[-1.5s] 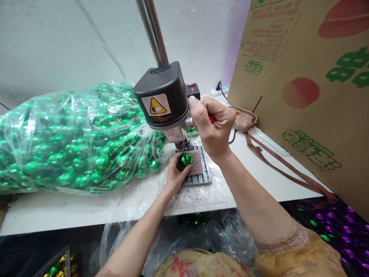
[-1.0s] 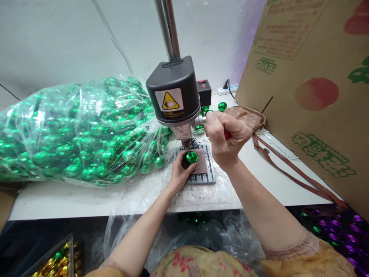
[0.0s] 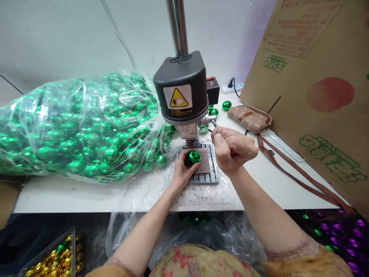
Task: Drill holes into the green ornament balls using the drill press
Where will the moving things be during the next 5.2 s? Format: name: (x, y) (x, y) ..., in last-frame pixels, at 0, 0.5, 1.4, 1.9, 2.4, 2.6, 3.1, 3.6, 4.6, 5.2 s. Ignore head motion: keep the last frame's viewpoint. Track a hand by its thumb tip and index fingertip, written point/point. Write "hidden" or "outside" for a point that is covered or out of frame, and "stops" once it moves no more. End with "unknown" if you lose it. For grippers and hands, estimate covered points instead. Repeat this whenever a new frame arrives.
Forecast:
drill press lever with red knob: (223, 135) (225, 113) (224, 112) (224, 111) (226, 112) (225, 113) (225, 114) (225, 114) (226, 130) (224, 135)
green ornament ball: (194, 157) (196, 184) hidden hidden hidden hidden hidden hidden hidden hidden
green ornament ball: hidden hidden hidden hidden hidden (179, 153) (188, 155) (191, 154) (195, 158) (195, 158)
left hand: (199, 162)/(192, 151) (203, 190)/(196, 177) unknown
right hand: (213, 139)/(229, 158) (212, 82)/(226, 117) (216, 83)/(227, 118) (217, 83)/(227, 119) (217, 85)/(228, 121) (217, 86)/(227, 121) (217, 88)/(230, 122) (218, 89)/(227, 123) (219, 115)/(230, 142) (215, 130)/(230, 152)

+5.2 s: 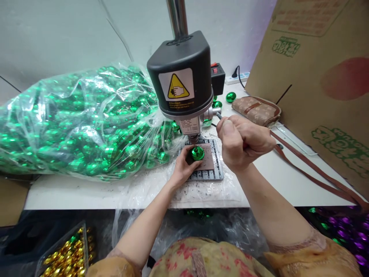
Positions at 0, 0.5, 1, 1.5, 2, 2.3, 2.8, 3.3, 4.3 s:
drill press lever with red knob: (231, 129) (231, 131) (234, 108) (233, 108) (233, 105) (232, 106) (233, 110) (233, 112) (234, 102)
green ornament ball: (197, 154) (197, 154) (201, 219) hidden hidden hidden hidden hidden hidden
green ornament ball: hidden hidden hidden hidden hidden hidden (181, 153) (191, 154) (193, 152)
left hand: (203, 160)/(196, 147) (203, 159)/(196, 146) (206, 236)/(208, 223) unknown
right hand: (221, 124)/(238, 148) (221, 125)/(233, 149) (225, 74)/(235, 119) (225, 78)/(235, 120) (226, 79)/(234, 121) (228, 80)/(234, 122) (229, 83)/(232, 125) (229, 84)/(234, 125) (223, 59)/(234, 111)

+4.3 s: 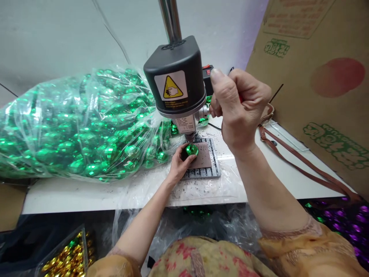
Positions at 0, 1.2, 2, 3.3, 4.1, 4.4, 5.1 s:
drill press lever with red knob: (224, 101) (224, 121) (221, 131) (222, 102) (223, 102) (223, 104) (226, 104)
green ornament ball: (174, 129) (174, 129) (174, 129) hidden (174, 131) (181, 153) (191, 153)
right hand: (211, 62)/(225, 109) (218, 111)/(230, 137) (214, 132)/(229, 151) (214, 76)/(227, 115) (215, 76)/(223, 116) (214, 76)/(225, 117) (213, 80)/(225, 118)

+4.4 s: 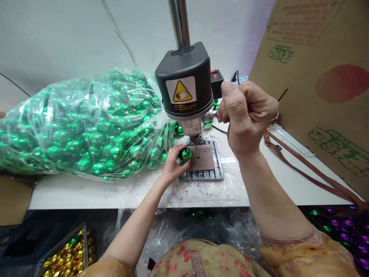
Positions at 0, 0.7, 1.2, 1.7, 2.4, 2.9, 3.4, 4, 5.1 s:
drill press lever with red knob: (231, 108) (230, 108) (231, 108) (232, 122) (230, 132) (231, 95) (228, 84) (229, 85) (223, 84)
green ornament ball: (186, 155) (196, 155) (200, 154) (200, 152) (198, 153) (198, 154) (195, 155) (183, 166) hidden
left hand: (189, 159)/(186, 146) (199, 160)/(194, 148) (204, 158)/(196, 148) (205, 158)/(196, 148) (205, 159)/(196, 149) (205, 158)/(196, 148) (203, 158)/(193, 149) (180, 160)/(186, 156) (193, 219)/(201, 216)
right hand: (224, 82)/(232, 120) (222, 86)/(232, 121) (222, 83)/(232, 121) (225, 109)/(236, 137) (221, 130)/(235, 149) (215, 69)/(231, 107) (214, 54)/(228, 73) (217, 48)/(230, 71) (224, 5)/(228, 74)

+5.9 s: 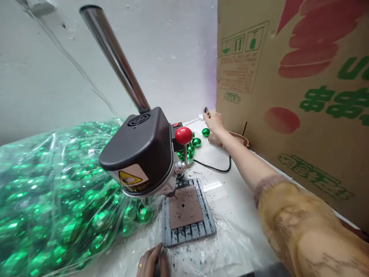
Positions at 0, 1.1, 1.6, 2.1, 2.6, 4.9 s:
green ornament ball: (206, 132) hidden hidden hidden (208, 176) hidden
green ornament ball: (197, 142) hidden hidden (198, 152) (202, 153) hidden
right hand: (201, 112)/(204, 114) (191, 139)/(193, 134) unknown

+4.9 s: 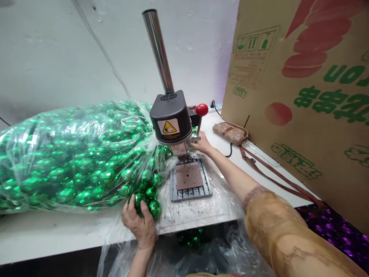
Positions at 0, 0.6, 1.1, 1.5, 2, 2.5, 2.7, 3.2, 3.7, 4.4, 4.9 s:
green ornament ball: hidden hidden hidden hidden (196, 148) (194, 146) (197, 146) (169, 219) (158, 211) stops
green ornament ball: hidden hidden hidden hidden (203, 143) (194, 160) (190, 168) (174, 197) (167, 197) (180, 212) (199, 211)
green ornament ball: hidden hidden hidden hidden hidden hidden hidden (155, 211) (155, 211) (151, 220) (150, 221)
left hand: (143, 201)/(134, 193) (150, 201)/(133, 193) (151, 203)/(143, 195) (147, 204)/(138, 196) (149, 204)/(140, 195) (150, 203)/(141, 195) (151, 204)/(142, 195) (141, 211)/(137, 200) (144, 210)/(133, 202) (151, 220)/(134, 212) (150, 225)/(144, 218)

